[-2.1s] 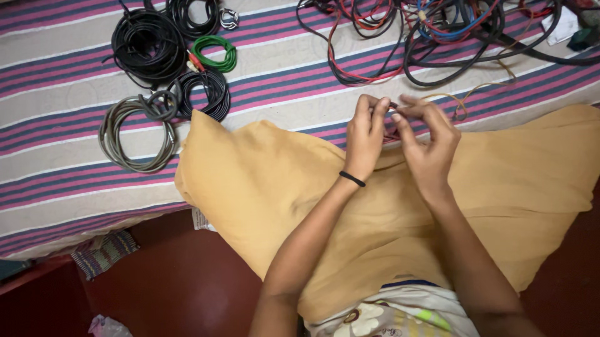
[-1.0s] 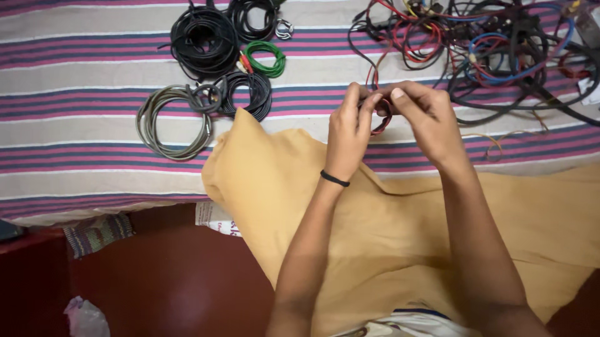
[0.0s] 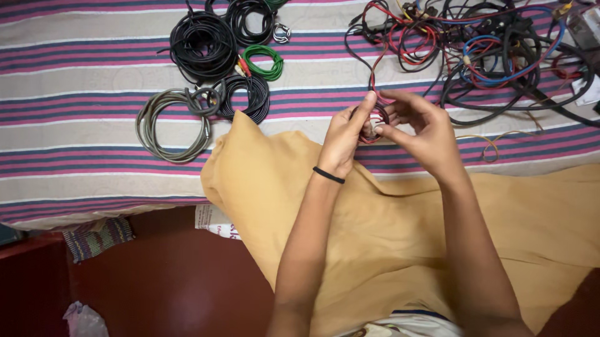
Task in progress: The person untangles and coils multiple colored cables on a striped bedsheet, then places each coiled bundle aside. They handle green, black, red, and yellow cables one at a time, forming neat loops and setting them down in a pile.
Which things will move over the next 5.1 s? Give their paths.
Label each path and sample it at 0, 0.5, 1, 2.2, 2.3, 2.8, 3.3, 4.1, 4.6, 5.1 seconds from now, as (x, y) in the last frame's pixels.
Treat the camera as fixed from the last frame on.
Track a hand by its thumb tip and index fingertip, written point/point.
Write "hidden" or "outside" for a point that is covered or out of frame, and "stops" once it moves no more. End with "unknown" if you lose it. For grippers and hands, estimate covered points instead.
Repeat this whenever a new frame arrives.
small red and black wire coil: (374, 124) (363, 122) (365, 121) (363, 120) (363, 120) (360, 120) (348, 122) (334, 119) outside outside
left hand: (369, 96)/(372, 116) (351, 88)/(367, 104) (356, 88)/(369, 107) (362, 87)/(362, 104) (360, 89)/(365, 106) (355, 91)/(361, 108) (341, 89)/(345, 112) (317, 91)/(314, 101) (293, 87)/(297, 86) (308, 84)/(307, 80)
right hand: (381, 128)/(382, 99) (371, 110)/(364, 101) (380, 108)/(364, 100) (371, 119)/(378, 94) (369, 119)/(379, 97) (357, 120)/(361, 102) (347, 122)/(350, 99) (348, 105)/(333, 100) outside outside

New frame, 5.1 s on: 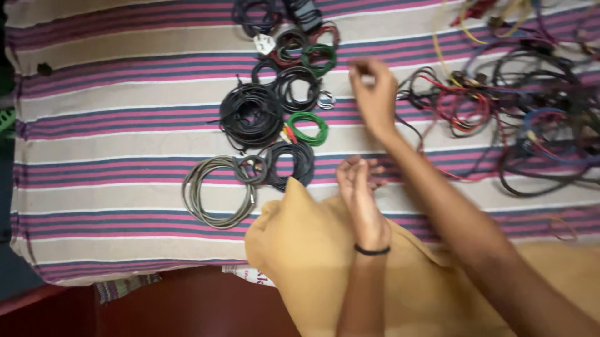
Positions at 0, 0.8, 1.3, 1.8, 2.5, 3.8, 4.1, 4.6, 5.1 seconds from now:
thin yellow wire: (562, 227) (552, 244) (563, 271) (572, 258) (535, 275) (518, 221) (509, 209) (492, 204) (541, 235)
left hand: (362, 165)/(359, 158) (490, 214)/(488, 211) (521, 251)/(526, 258) (558, 269)/(565, 269) (556, 254)/(558, 248) (506, 214)/(515, 205) (486, 209)/(497, 197) (437, 189)/(463, 174) (498, 242)/(535, 235)
right hand: (354, 72)/(354, 66) (554, 263)/(558, 251) (479, 314)/(482, 302) outside/(584, 206) (585, 272)/(584, 260) outside outside outside outside

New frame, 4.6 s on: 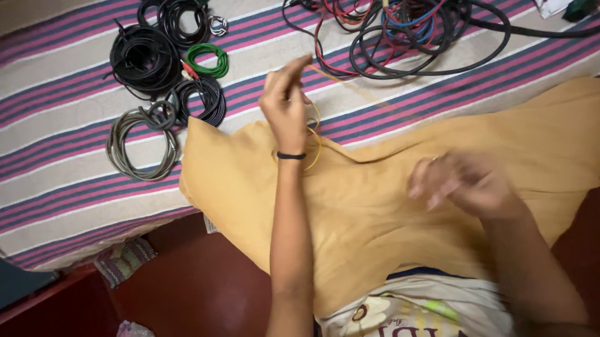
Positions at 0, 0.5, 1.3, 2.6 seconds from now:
thin yellow wire: (317, 73) (382, 95) (381, 90) (362, 146)
left hand: (296, 82)/(307, 56) (349, 113)/(370, 95) (349, 108)/(371, 86) (350, 85)/(338, 60)
right hand: (455, 182)/(447, 183) (482, 64)/(482, 52) (471, 104)/(460, 88) (445, 129)/(437, 133)

